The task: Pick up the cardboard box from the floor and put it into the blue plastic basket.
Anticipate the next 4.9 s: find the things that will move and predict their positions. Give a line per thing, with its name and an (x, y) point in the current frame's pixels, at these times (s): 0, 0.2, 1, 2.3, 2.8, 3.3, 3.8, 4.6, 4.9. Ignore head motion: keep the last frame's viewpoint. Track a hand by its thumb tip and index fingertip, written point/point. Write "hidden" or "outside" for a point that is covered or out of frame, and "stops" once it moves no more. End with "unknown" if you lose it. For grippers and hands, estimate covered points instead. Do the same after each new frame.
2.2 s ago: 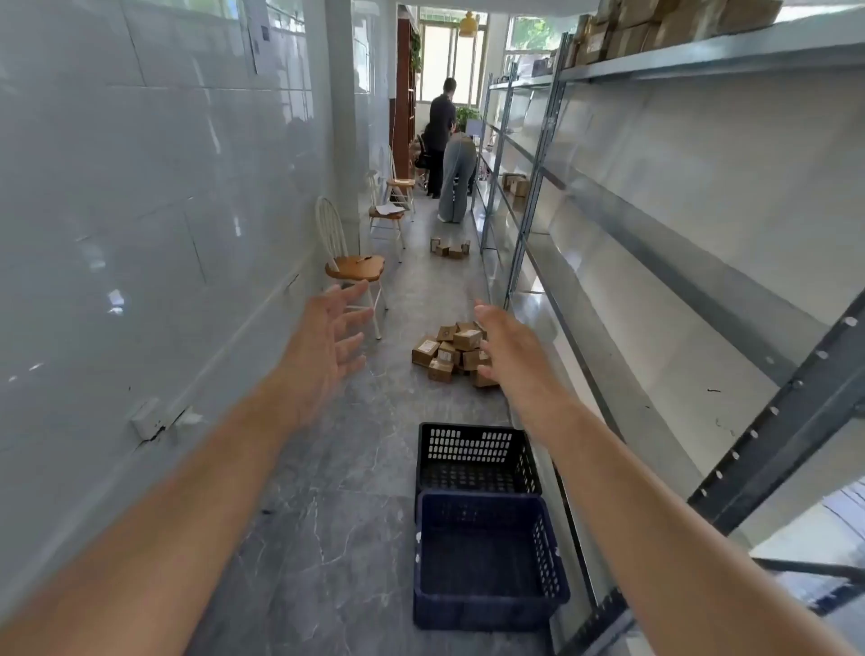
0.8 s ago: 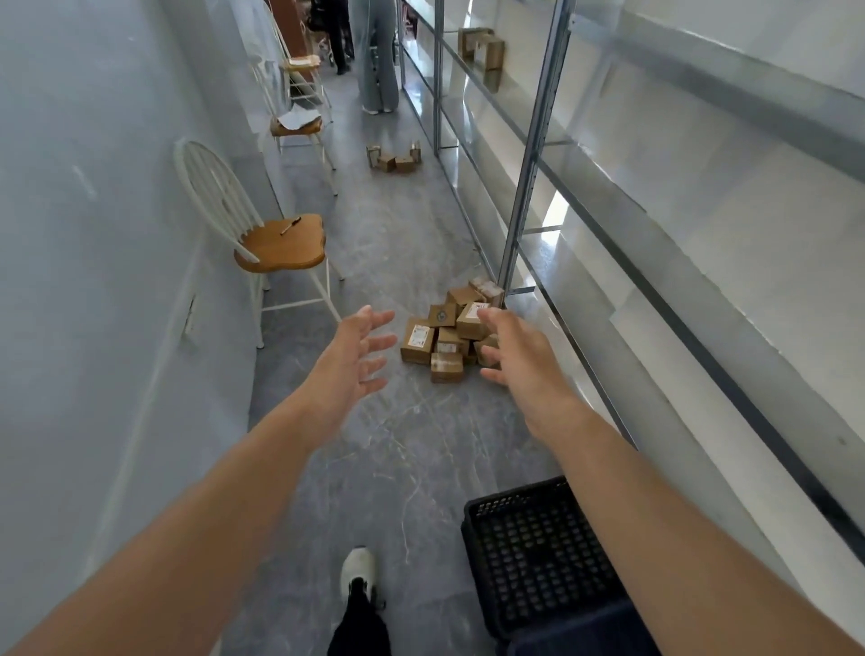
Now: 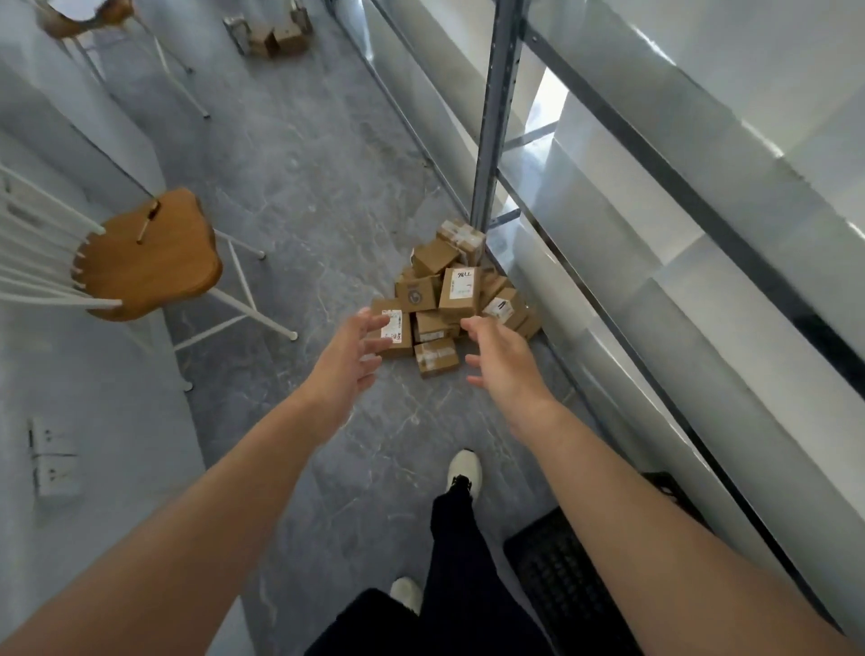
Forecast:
small cardboard box with red print and clear tape: (437, 356) (437, 356) (436, 356) (444, 334) (466, 179) outside hidden hidden hidden
left hand: (365, 312)/(393, 320) (386, 286)/(406, 294) (409, 334)/(418, 343) (404, 292)/(416, 309) (398, 111)/(420, 138) outside unknown
right hand: (475, 319)/(456, 332) (469, 297)/(452, 305) (447, 342)/(439, 345) (463, 313)/(460, 324) (493, 148)/(486, 170) outside unknown

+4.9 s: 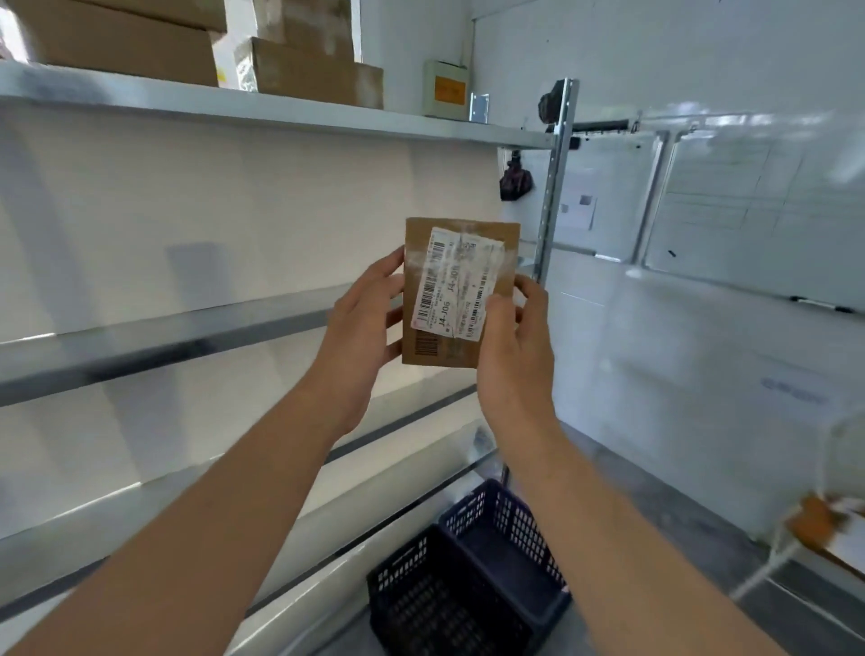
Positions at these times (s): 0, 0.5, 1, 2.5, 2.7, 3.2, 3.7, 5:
small cardboard box with red print and clear tape: (458, 292) (576, 326) (553, 324) (503, 409) (498, 438) (491, 502) (474, 532) (472, 534)
left hand: (397, 257)/(413, 241) (537, 307)/(540, 298) (527, 313)/(534, 310) (493, 415)/(496, 407) (490, 449)/(491, 446) (485, 515)/(488, 505) (474, 539)/(475, 532) (477, 523)/(481, 517)
right hand: (499, 293)/(497, 277) (607, 322)/(588, 302) (569, 320)/(561, 312) (507, 401)/(505, 405) (503, 430)/(499, 435) (495, 496)/(491, 503) (480, 531)/(476, 533) (484, 514)/(481, 526)

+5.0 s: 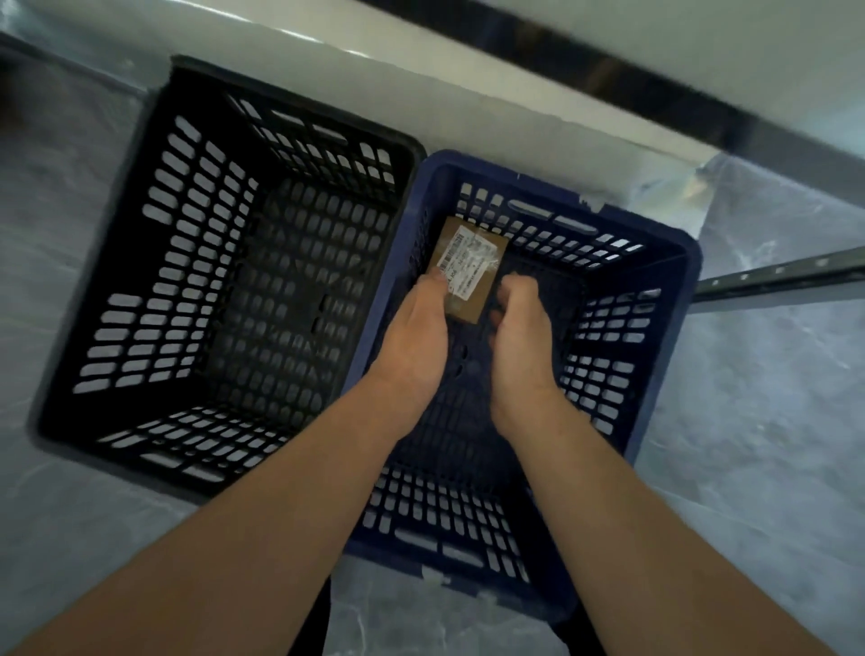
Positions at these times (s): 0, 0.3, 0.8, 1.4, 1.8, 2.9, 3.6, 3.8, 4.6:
left hand: (446, 274)/(466, 277) (356, 166)/(424, 209) unknown
right hand: (504, 284)/(471, 289) (507, 201)/(448, 232) unknown

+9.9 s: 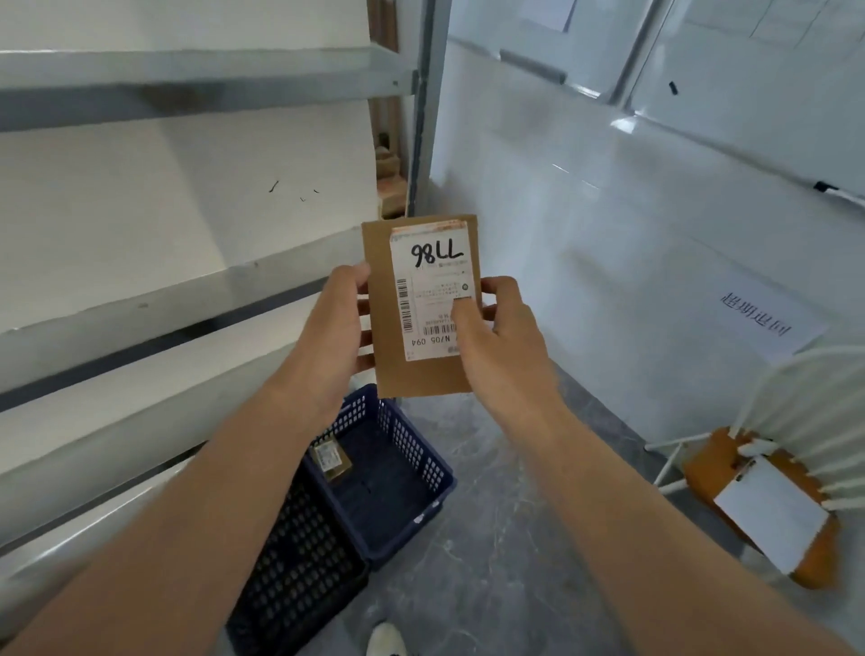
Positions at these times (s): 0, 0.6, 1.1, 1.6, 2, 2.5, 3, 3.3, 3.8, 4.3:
cardboard box with label marked 7786: (424, 306) (404, 255) (409, 295) (381, 359) (372, 410) (369, 434) (360, 438) stops
left hand: (362, 268)/(403, 291) (363, 227)/(384, 242) (376, 283)/(396, 289) (354, 359)/(369, 362) (354, 415)/(366, 413) (357, 435)/(359, 444) (350, 449)/(357, 452) (348, 453)/(354, 454) (347, 440)/(354, 439) (339, 394)/(349, 391)
right hand: (466, 293)/(466, 286) (416, 231)/(421, 242) (410, 277)/(412, 285) (389, 346)/(389, 352) (379, 404)/(374, 405) (376, 430)/(369, 431) (368, 433)/(362, 437) (366, 435)/(368, 432) (358, 419)/(358, 426) (356, 380)/(348, 394)

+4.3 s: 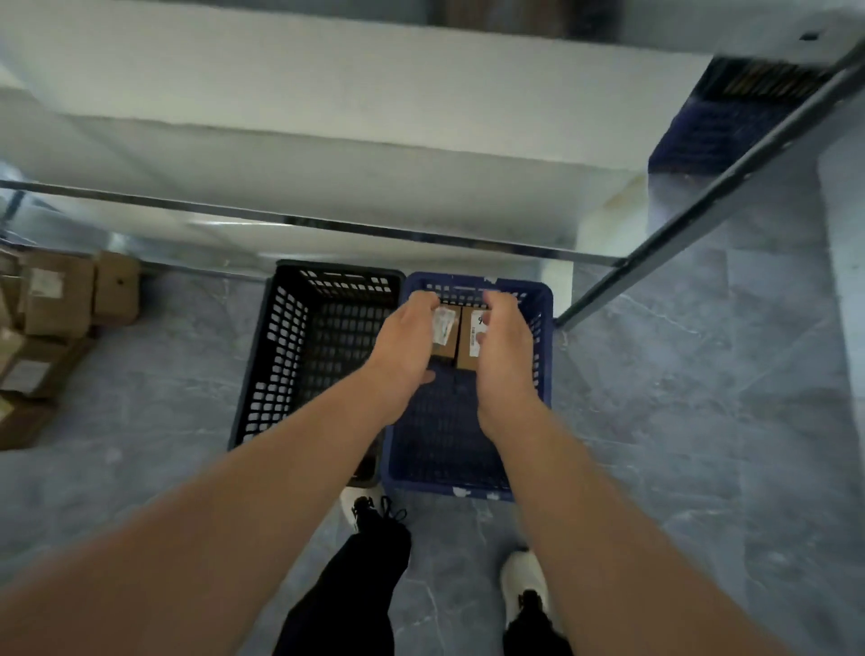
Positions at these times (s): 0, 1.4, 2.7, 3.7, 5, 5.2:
long cardboard box with a coupon sticker: (57, 293) (57, 293) (57, 293) (57, 293) (26, 277) outside

